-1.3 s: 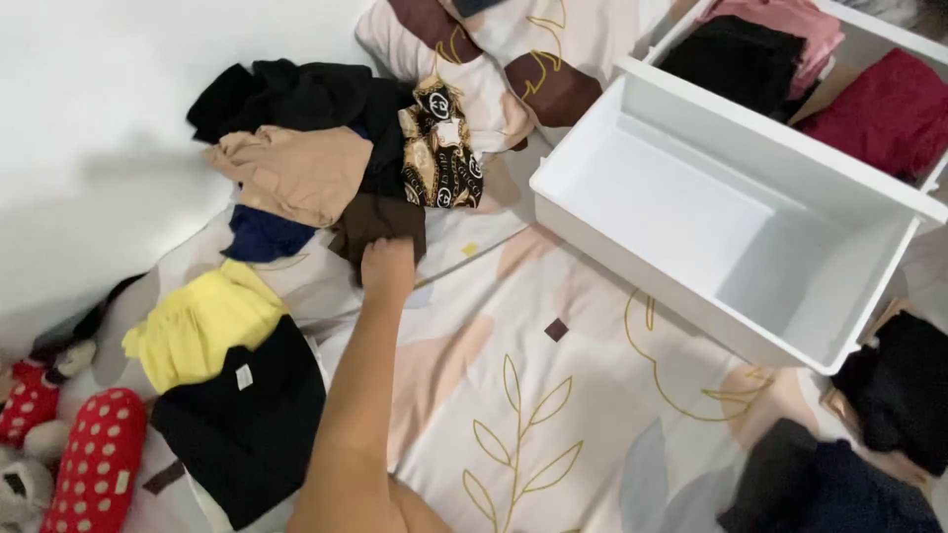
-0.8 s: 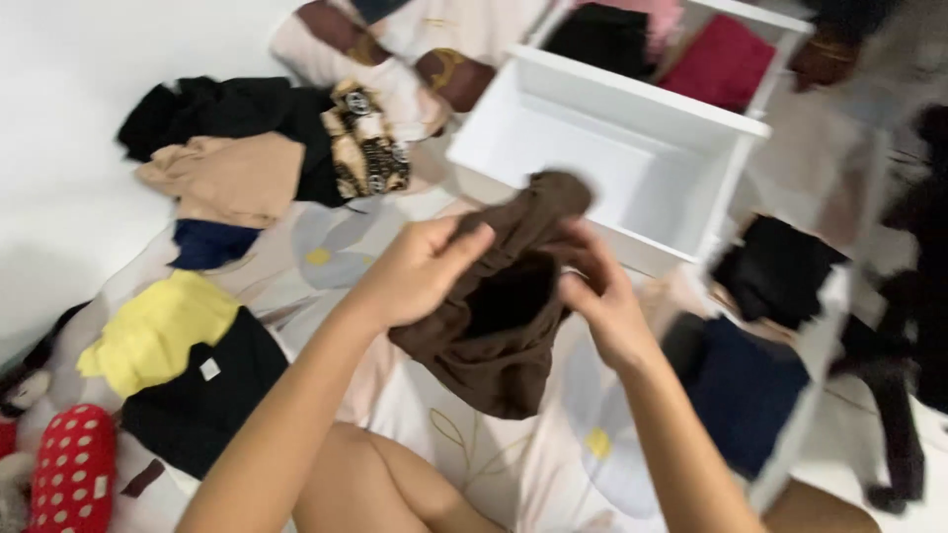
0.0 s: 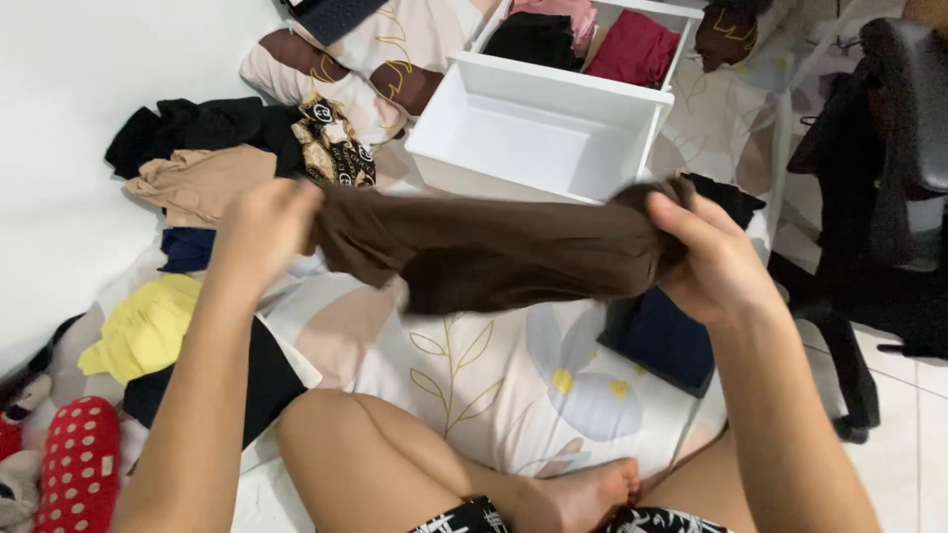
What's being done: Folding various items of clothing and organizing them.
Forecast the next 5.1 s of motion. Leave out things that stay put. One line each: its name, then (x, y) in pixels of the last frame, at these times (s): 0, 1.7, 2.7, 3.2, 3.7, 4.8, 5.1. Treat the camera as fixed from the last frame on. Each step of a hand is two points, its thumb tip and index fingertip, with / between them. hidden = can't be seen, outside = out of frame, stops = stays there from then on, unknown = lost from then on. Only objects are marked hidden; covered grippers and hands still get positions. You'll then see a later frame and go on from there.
brown t-shirt: (489, 249) (533, 336) (462, 396) (426, 287) (464, 95) (456, 333) (449, 324)
left hand: (304, 176)/(312, 175) (312, 429)/(295, 416) (373, 361)/(354, 370) (295, 159)/(306, 159) (300, 177)/(310, 187) (416, 331)/(399, 312) (408, 325)/(409, 313)

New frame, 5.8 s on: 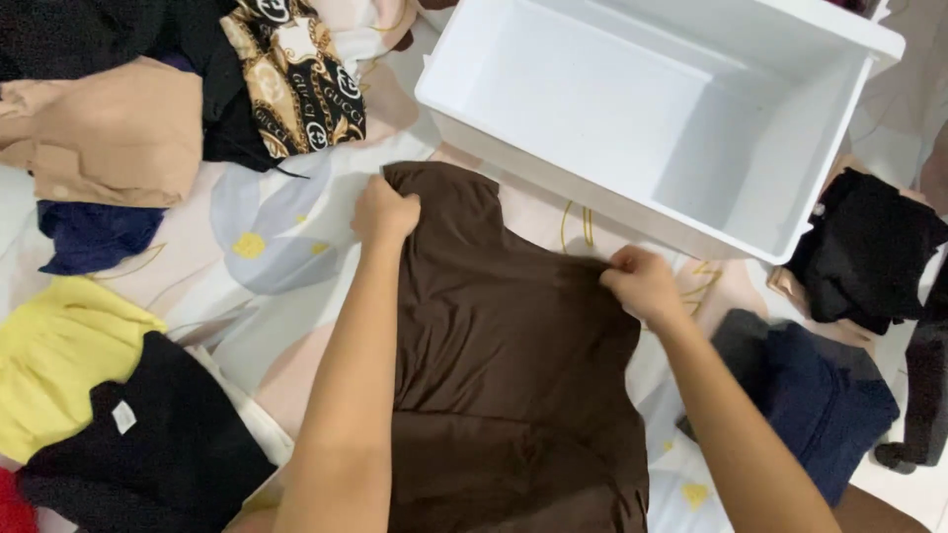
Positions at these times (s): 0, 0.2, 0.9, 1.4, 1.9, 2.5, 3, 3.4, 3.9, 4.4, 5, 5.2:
brown t-shirt: (511, 363) (506, 340) (502, 448) (510, 435) (503, 455) (502, 479) (512, 464) (510, 453) (598, 429) (511, 442) (557, 489) (639, 519)
left hand: (410, 188)/(377, 177) (402, 164)/(398, 164) outside/(391, 524) (413, 402)/(395, 376) (380, 429)/(370, 402) (392, 479)/(407, 459) outside/(417, 519) (469, 478)/(462, 446) (589, 468)/(583, 422) (469, 453)/(457, 430) (504, 455)/(520, 443) (563, 472)/(580, 461)
right hand: (601, 277)/(607, 267) (594, 260)/(599, 247) (621, 474)/(617, 466) (631, 487)/(628, 472) (540, 494)/(527, 477) (527, 481)/(528, 464) (601, 532)/(593, 513) (601, 449)/(649, 430) (708, 431)/(696, 388) (561, 452)/(568, 432) outside outside

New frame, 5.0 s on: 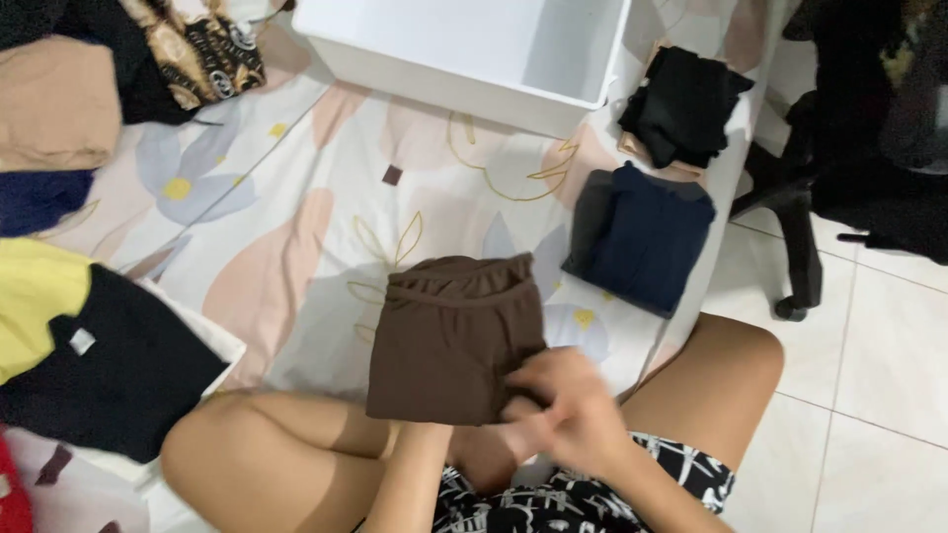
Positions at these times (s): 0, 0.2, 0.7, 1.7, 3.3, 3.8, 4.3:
brown t-shirt: (456, 341) (525, 347) (650, 249) (854, 352) (604, 259) stops
beige button-up shirt: (53, 104) (53, 104) (53, 104) (53, 104) (53, 104) (53, 104) (136, 173)
folded navy top: (652, 237) (652, 237) (638, 244) (618, 255) (669, 237) hidden hidden
left hand: (417, 334)/(434, 330) (458, 325)/(479, 324) (597, 228)/(595, 211) (622, 270)/(569, 249) (536, 249)/(527, 233) (148, 210)/(129, 189) (54, 159)/(55, 153)
right hand: (508, 425)/(497, 379) (598, 350)/(582, 338) (699, 261)/(678, 254) (922, 392)/(911, 343) (611, 272)/(646, 223) unknown

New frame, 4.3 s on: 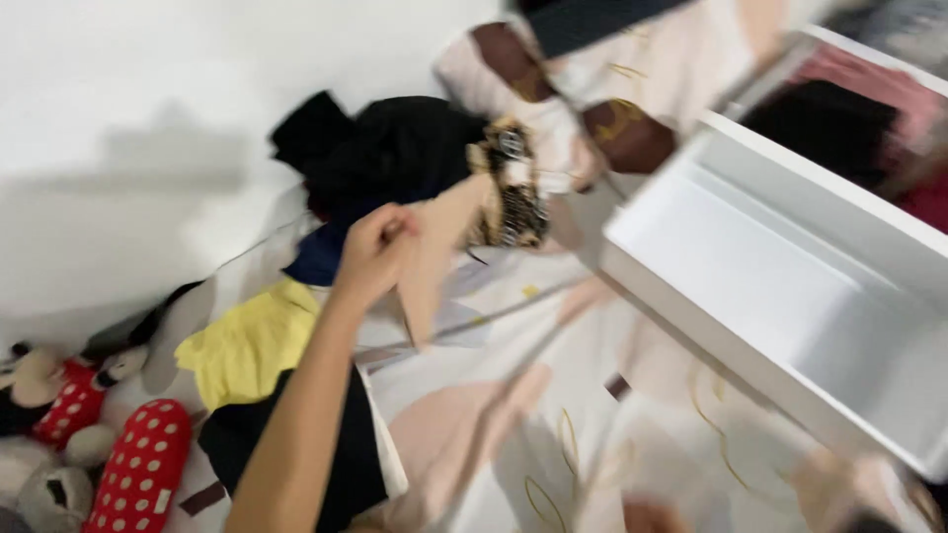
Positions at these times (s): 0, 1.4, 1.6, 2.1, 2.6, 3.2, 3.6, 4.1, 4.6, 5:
beige button-up shirt: (437, 252) outside outside outside outside outside outside outside outside (637, 399)
left hand: (414, 238)/(417, 233) outside outside (438, 456)/(459, 460) unknown
right hand: (644, 501)/(643, 480) outside outside unknown

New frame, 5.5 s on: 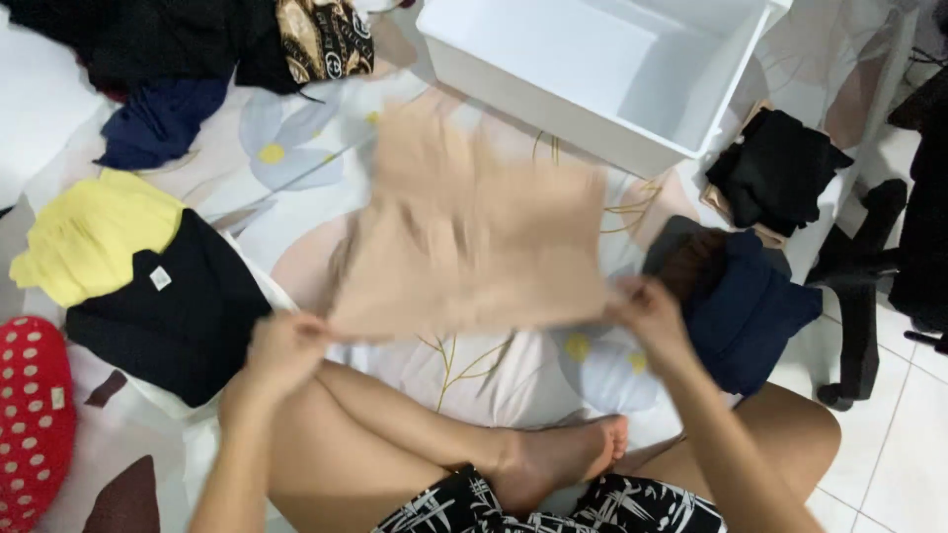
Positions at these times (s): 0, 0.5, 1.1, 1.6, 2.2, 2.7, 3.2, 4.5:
beige button-up shirt: (474, 244) (477, 261) (459, 255) (459, 257) (460, 260) (459, 266) (457, 271) (469, 301)
left hand: (323, 321)/(319, 320) (417, 295)/(420, 286) (375, 281)/(389, 290) (376, 298)/(368, 303) (373, 288)/(355, 285) (376, 292)/(355, 288) (432, 303)/(403, 272) (372, 262)/(380, 247)
right hand: (619, 296)/(625, 274) (458, 295)/(458, 276) (458, 322)/(456, 309) (535, 286)/(535, 264) (576, 292)/(585, 295) (581, 332)/(595, 309) (484, 325)/(491, 284) (574, 295)/(560, 277)

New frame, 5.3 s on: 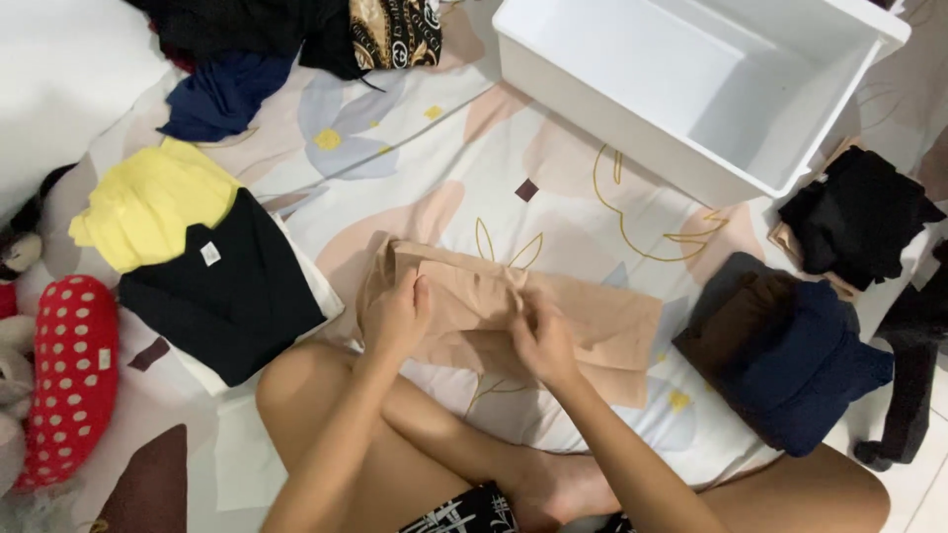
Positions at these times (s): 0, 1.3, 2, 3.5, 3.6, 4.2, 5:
beige button-up shirt: (504, 318) (556, 337) (499, 312) (564, 331) (568, 336) (781, 343) (708, 282)
folded navy top: (812, 366) (812, 366) (812, 366) (741, 336) (738, 334) outside (743, 353)
left hand: (428, 286)/(423, 284) (627, 357)/(613, 314) (476, 294)/(469, 291) (519, 338)/(533, 313) (523, 343)/(537, 309) (705, 324)/(726, 308) (654, 325)/(671, 307)
right hand: (515, 322)/(518, 295) (679, 360)/(671, 344) (521, 329)/(527, 298) (795, 369)/(765, 370) (794, 360)/(763, 360) outside (756, 379)/(748, 361)

